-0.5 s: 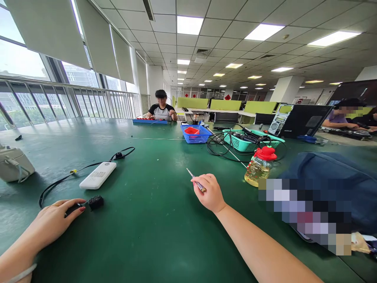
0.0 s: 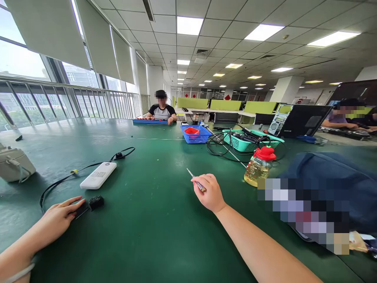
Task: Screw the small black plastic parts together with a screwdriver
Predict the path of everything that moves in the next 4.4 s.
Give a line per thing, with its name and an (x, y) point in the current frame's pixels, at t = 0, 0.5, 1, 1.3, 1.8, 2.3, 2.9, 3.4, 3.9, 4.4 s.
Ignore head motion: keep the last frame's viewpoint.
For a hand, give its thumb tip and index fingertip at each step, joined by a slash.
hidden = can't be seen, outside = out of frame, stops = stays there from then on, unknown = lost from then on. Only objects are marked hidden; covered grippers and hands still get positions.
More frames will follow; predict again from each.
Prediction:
small screwdriver: (198, 183) (197, 183) (198, 182) (198, 182) (198, 183) (197, 183) (196, 182) (195, 182) (195, 183) (190, 199)
black plastic block: (97, 202) (97, 202) (97, 202) (97, 202) (102, 203) (102, 202) (103, 200) (157, 215) (179, 186) (178, 188)
black plastic cover: (81, 209) (81, 210) (73, 205) (94, 195) (100, 198) (100, 199) (101, 197) (156, 212) (179, 184) (177, 185)
left hand: (75, 212)/(86, 201) (78, 213)/(85, 200) (78, 203)/(78, 195) (96, 196)/(97, 185) (104, 200)/(105, 190) (104, 200)/(104, 189) (103, 199)/(106, 192) (152, 219)/(161, 205) (181, 188)/(181, 182) (180, 190)/(181, 182)
right hand: (196, 182)/(191, 183) (196, 182)/(191, 183) (196, 182)/(191, 182) (195, 182)/(191, 183) (196, 182)/(191, 183) (195, 182)/(191, 182) (196, 182)/(191, 183) (193, 184)/(189, 182) (192, 184)/(191, 186) (184, 200)/(187, 204)

